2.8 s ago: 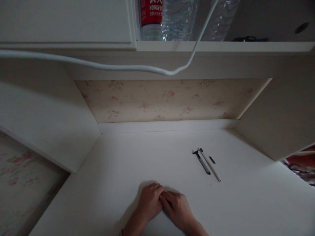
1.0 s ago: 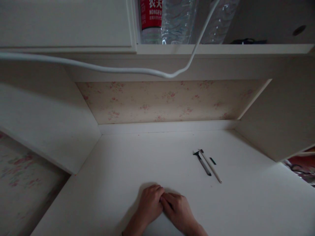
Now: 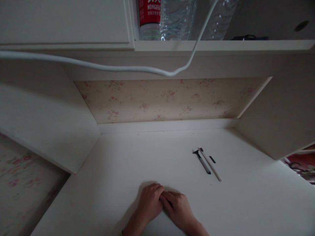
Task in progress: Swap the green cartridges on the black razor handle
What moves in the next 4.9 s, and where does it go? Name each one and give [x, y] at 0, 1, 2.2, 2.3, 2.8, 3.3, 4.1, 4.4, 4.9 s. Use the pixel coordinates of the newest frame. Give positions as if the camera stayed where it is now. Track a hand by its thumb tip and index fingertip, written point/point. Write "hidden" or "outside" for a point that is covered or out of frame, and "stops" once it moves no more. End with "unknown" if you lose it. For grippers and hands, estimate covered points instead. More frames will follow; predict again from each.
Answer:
left hand: [157, 196]/[163, 198] [158, 197]/[163, 198] [157, 197]/[163, 198] [157, 197]/[163, 198] [157, 197]/[163, 197] [157, 197]/[163, 197] [157, 197]/[163, 198] [157, 197]/[163, 198] [164, 193]/[164, 198]
right hand: [162, 197]/[161, 204] [162, 197]/[162, 204] [162, 196]/[161, 204] [162, 196]/[161, 204] [162, 197]/[161, 204] [162, 197]/[161, 204] [162, 197]/[161, 204] [162, 196]/[162, 203] [180, 175]/[177, 179]

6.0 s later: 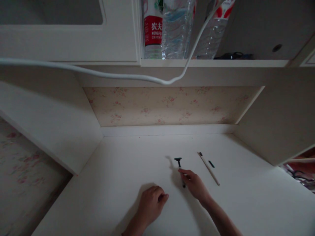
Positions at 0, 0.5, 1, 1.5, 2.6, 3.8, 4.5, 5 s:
black and gray razor: [181, 172] [164, 185] [126, 170] [123, 170] stops
white toothbrush with dark bristles: [209, 169] [209, 169] [208, 167] [207, 167] [155, 175] [158, 173] [134, 169] [132, 170]
left hand: [165, 195]/[164, 201] [163, 192]/[164, 202] [126, 174]/[126, 178] [122, 173]/[123, 172] [123, 174]/[122, 171] [122, 174]/[122, 171] [120, 175]/[121, 170] [119, 174]/[120, 169]
right hand: [183, 174]/[178, 171] [166, 189]/[162, 187] [210, 175]/[209, 173] [211, 174]/[208, 171] [165, 185]/[160, 184] [163, 182]/[159, 180] [131, 182]/[129, 177] [134, 181]/[128, 181]

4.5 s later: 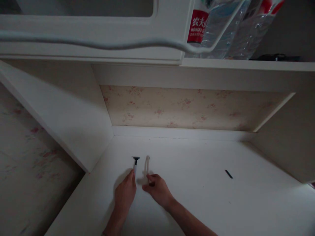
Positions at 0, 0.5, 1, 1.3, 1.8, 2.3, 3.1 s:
green razor cartridge: [229, 174] [229, 174] [229, 174] [229, 174] [229, 174] [228, 173] [155, 166]
right hand: [145, 186]/[143, 180] [148, 185]/[142, 185] [137, 197]/[136, 186] [154, 182]/[150, 176] [239, 179]/[225, 166] [234, 177]/[224, 167] [156, 171]/[154, 163]

